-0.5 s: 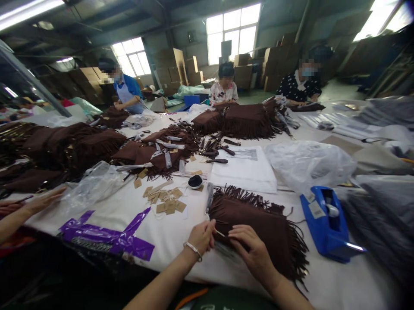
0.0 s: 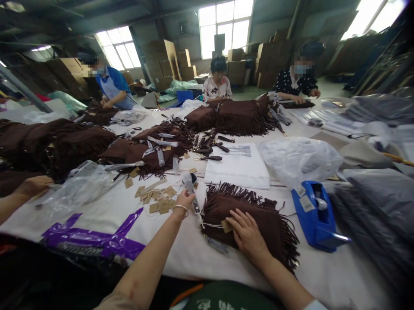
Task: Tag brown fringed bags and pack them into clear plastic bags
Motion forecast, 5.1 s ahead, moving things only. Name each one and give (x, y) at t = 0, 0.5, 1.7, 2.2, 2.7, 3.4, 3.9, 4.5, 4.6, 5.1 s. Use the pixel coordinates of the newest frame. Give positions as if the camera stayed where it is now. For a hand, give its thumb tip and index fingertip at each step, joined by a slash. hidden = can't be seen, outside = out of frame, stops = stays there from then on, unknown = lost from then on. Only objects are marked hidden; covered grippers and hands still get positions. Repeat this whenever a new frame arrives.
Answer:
brown fringed bag: (246, 222) (246, 226) (244, 221) (244, 225) (243, 234) (241, 228) (237, 228) (242, 227) (242, 225) (234, 226)
brown paper hang tag: (227, 225) (227, 226) hidden hidden (232, 254) (234, 253) hidden hidden hidden hidden
left hand: (195, 194)/(192, 191) (208, 274)/(220, 268) (191, 204)/(190, 204) (207, 225)/(210, 233) (200, 211)/(210, 213) (228, 238)/(232, 220) (256, 260)/(274, 238) (253, 254)/(276, 247) (253, 256)/(276, 249) (238, 271)/(249, 257)
right hand: (236, 230)/(227, 218) (234, 231)/(227, 224) (231, 242)/(225, 227) (237, 241)/(226, 233) (244, 255)/(227, 246) (253, 268)/(242, 244) (318, 271)/(304, 259) (312, 227)/(278, 211) (307, 224)/(281, 206) (251, 236)/(249, 217)

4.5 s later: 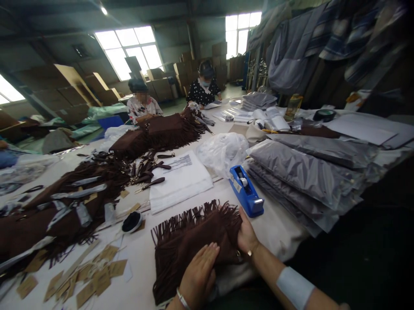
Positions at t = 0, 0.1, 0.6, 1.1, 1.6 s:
brown fringed bag: (195, 245) (195, 243) (188, 249) (193, 256) (192, 256)
left hand: (208, 268)/(219, 248) (210, 270)/(221, 250) (199, 300)/(206, 275) (164, 261)/(164, 254) (156, 229)/(164, 238)
right hand: (239, 210)/(218, 209) (235, 210)/(218, 204) (203, 250)/(198, 230) (221, 227)/(214, 218) (202, 205)/(200, 220)

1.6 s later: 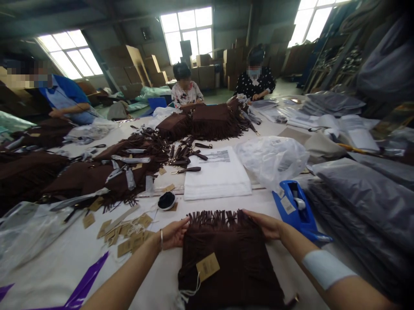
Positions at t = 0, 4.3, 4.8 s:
brown fringed bag: (225, 263) (206, 247) (232, 277)
brown paper hang tag: (208, 266) hidden (212, 284)
clear plastic packing bag: (217, 171) (212, 223) (229, 265)
left hand: (191, 218)/(197, 229) (174, 250)/(182, 246) outside

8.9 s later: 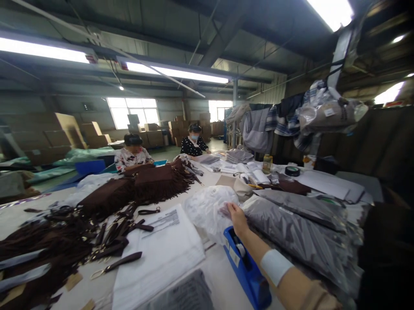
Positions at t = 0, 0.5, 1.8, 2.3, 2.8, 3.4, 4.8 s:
brown fringed bag: (181, 295) (181, 295) (181, 295) (181, 295) (181, 295) (181, 295) outside
clear plastic packing bag: (181, 294) outside outside outside outside outside outside
small white desiccant packet: (225, 210) outside hidden hidden hidden hidden hidden
right hand: (228, 203)/(224, 206) outside unknown

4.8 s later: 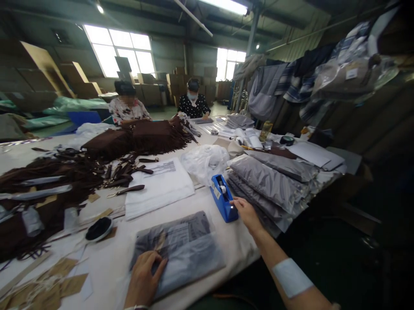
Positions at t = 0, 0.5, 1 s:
right hand: (235, 201)/(232, 204) (238, 202)/(236, 197) (237, 216)/(243, 201)

